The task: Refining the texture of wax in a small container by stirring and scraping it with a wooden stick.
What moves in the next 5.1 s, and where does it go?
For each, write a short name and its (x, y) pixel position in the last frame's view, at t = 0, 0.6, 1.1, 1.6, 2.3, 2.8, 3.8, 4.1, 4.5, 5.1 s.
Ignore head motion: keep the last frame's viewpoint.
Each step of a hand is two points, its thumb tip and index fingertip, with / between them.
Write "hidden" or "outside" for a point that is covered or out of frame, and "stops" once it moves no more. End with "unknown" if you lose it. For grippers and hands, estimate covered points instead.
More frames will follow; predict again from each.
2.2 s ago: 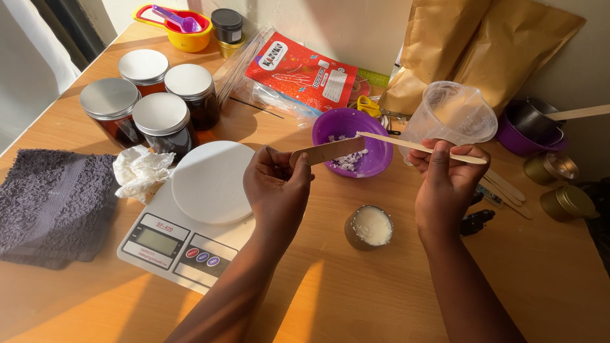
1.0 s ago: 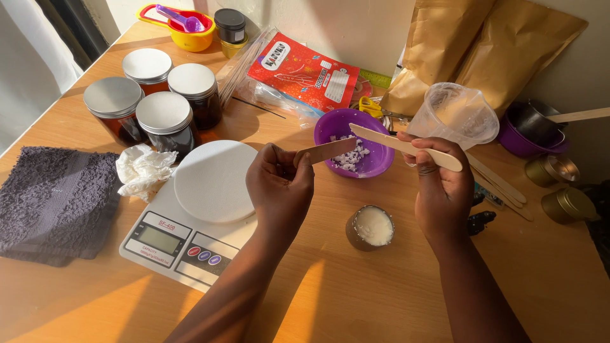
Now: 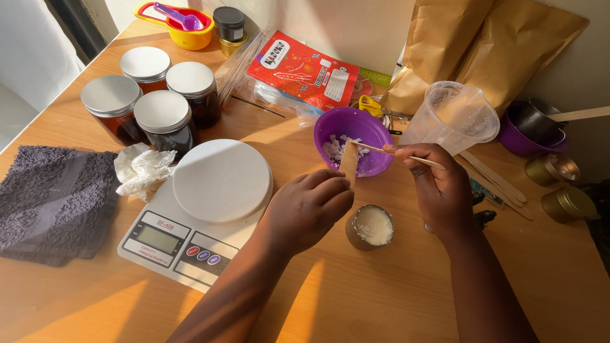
short wooden stick with broken end: (348, 168) (350, 166) (352, 163) (329, 144) (331, 148) (321, 145) (318, 136) stops
long wooden stirring stick: (397, 154) (396, 153) (405, 148) (444, 140) (430, 145) (438, 149) (469, 182) (461, 181) (438, 181) (443, 183)
left hand: (338, 190)/(348, 199) (342, 194)/(349, 201) (332, 189)/(345, 197) (301, 156)/(297, 162) (307, 154)/(299, 169) (289, 144)/(282, 150) (357, 242)/(365, 194) (361, 260)/(364, 201) (367, 253)/(366, 221) (363, 253)/(366, 221)
right hand: (406, 154)/(396, 156) (403, 154)/(393, 154) (414, 149)/(406, 147) (473, 133)/(480, 141) (447, 139)/(462, 146) (457, 138)/(470, 145) (533, 150)/(510, 143) (521, 151)/(494, 147) (472, 152)/(462, 147) (478, 142)/(468, 136)

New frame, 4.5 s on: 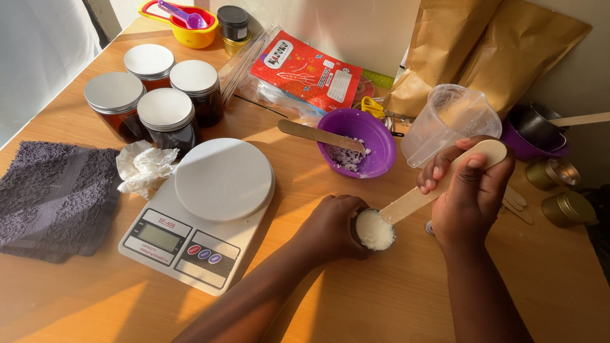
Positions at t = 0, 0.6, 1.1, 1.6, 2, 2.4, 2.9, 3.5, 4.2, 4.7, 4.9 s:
short wooden stick with broken end: (321, 136) (321, 136) (321, 136) (321, 136) (321, 136) (321, 136) (321, 136) (321, 136) (324, 136) (325, 155) (325, 156)
long wooden stirring stick: (442, 183) (446, 185) (460, 178) (474, 149) (459, 152) (435, 156) (464, 147) (476, 142) (415, 157) (406, 162) (407, 163)
small metal tin of white wax: (372, 231) (372, 230) (376, 222) (365, 130) (373, 116) (372, 111) (373, 118) (358, 154) (365, 229) stops
left hand: (369, 254)/(368, 222) (365, 254)/(368, 222) (370, 245)/(374, 206) (358, 146)/(365, 109) (349, 130)/(373, 96) (343, 124)/(373, 95) (350, 124)/(381, 109) (364, 179)/(351, 142) (331, 136)/(296, 128) (308, 161)/(304, 170) (307, 164)/(305, 173)
right hand: (476, 155)/(466, 150) (482, 145)/(472, 139) (513, 149)/(489, 153) (488, 146)/(476, 148) (467, 150)/(463, 150) (439, 158)/(441, 157) (461, 142)/(462, 142) (512, 140)/(487, 135) (430, 158)/(430, 159) (417, 165)/(419, 165) (416, 165)/(418, 165)

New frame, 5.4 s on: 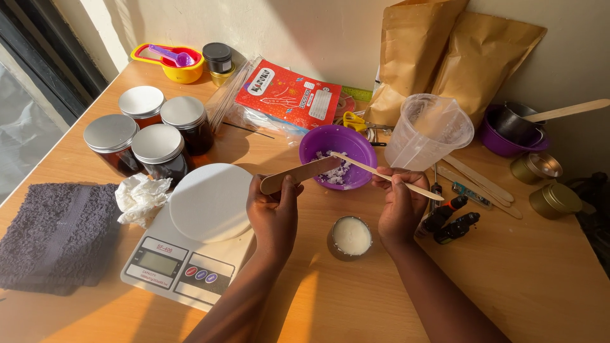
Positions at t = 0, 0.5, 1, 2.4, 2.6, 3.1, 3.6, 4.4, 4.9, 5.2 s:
short wooden stick with broken end: (301, 173) (304, 172) (299, 170) (322, 181) (329, 187) (323, 183) (334, 187) (321, 179) (330, 188) (334, 187)
long wooden stirring stick: (387, 176) (395, 179) (396, 181) (379, 181) (380, 179) (368, 194) (391, 169) (407, 171) (391, 167) (387, 165)
left hand: (288, 179)/(285, 186) (291, 177)/(287, 183) (289, 177)/(285, 183) (307, 205)/(321, 202) (315, 207)/(325, 210) (312, 204)/(320, 209) (324, 207)/(328, 215) (308, 201)/(319, 202) (316, 208)/(330, 210) (320, 212)/(332, 213)
right hand: (396, 177)/(398, 178) (401, 179)/(404, 180) (407, 181)/(410, 182) (390, 191)/(386, 185) (389, 188)/(385, 181) (373, 200)/(367, 196) (398, 174)/(396, 162) (423, 175)/(435, 163) (403, 175)/(401, 165) (397, 172)/(393, 162)

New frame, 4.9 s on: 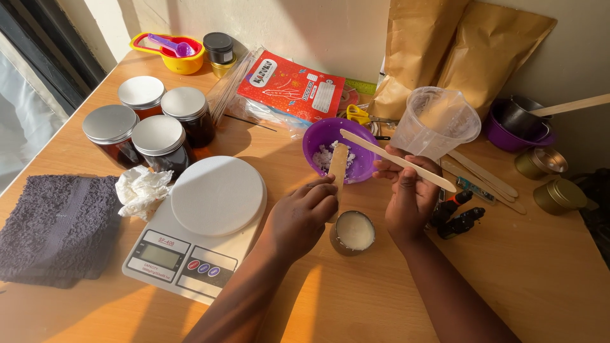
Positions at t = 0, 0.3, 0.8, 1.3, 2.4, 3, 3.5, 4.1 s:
short wooden stick with broken end: (335, 181) (339, 181) (332, 178) (316, 165) (310, 158) stops
long wooden stirring stick: (398, 160) (394, 158) (411, 157) (416, 167) (407, 184) (412, 199) (422, 199) (421, 196)
left hand: (321, 201)/(335, 203) (325, 206)/(338, 207) (317, 200)/(327, 204) (303, 181)/(302, 172) (347, 193)/(345, 200) (353, 260)/(349, 210) (350, 256)/(355, 213) (353, 272)/(349, 205)
right hand: (411, 169)/(408, 158) (405, 165)/(400, 156) (430, 163)/(430, 152) (430, 166)/(436, 159) (435, 158)/(409, 161) (454, 153)/(437, 167) (484, 160)/(446, 183) (491, 150)/(454, 169)

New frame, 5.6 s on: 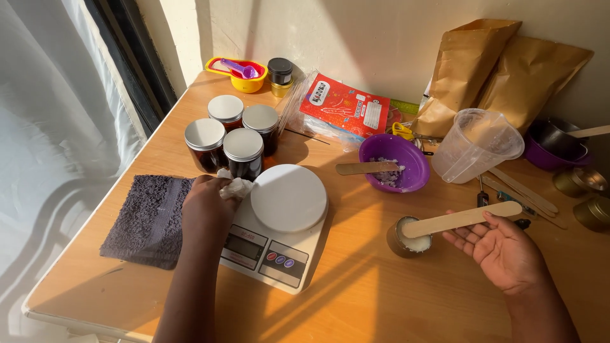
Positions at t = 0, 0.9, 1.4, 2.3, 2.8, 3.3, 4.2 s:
crumpled white tissue: (234, 186) (309, 199) (344, 220) (321, 261) (255, 309) outside outside
left hand: (231, 199)/(228, 182) (299, 205)/(298, 185) (351, 254)/(341, 201) (333, 248)/(316, 214) (229, 268)/(262, 277) outside outside
right hand: (485, 214)/(470, 212) (457, 279)/(458, 255) (351, 197)/(346, 194) (349, 250)/(334, 227) outside/(278, 285) outside/(211, 324) outside

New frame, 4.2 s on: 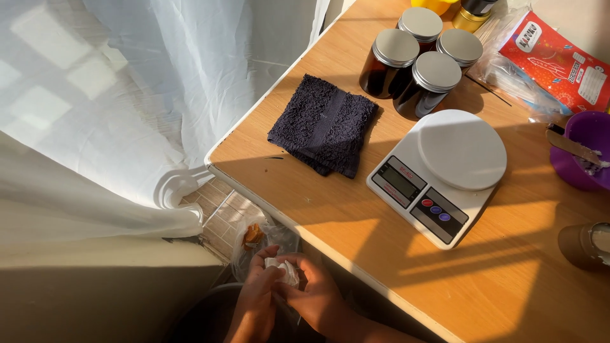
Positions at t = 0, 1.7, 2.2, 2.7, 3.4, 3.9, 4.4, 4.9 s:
long wooden stirring stick: (603, 241) (603, 241) (603, 241) (603, 241) (603, 241) outside outside outside
small metal tin of white wax: (587, 247) (587, 247) (587, 247) (587, 247) (587, 247) outside outside outside
crumpled white tissue: (283, 272) hidden (295, 259) hidden hidden hidden hidden hidden
left hand: (280, 273)/(275, 249) (259, 240)/(253, 245) (285, 233)/(281, 235) (264, 227)/(285, 222) outside outside outside outside
right hand: (274, 282)/(276, 261) (314, 239)/(309, 246) (387, 316)/(379, 316) outside/(589, 317) outside outside outside outside

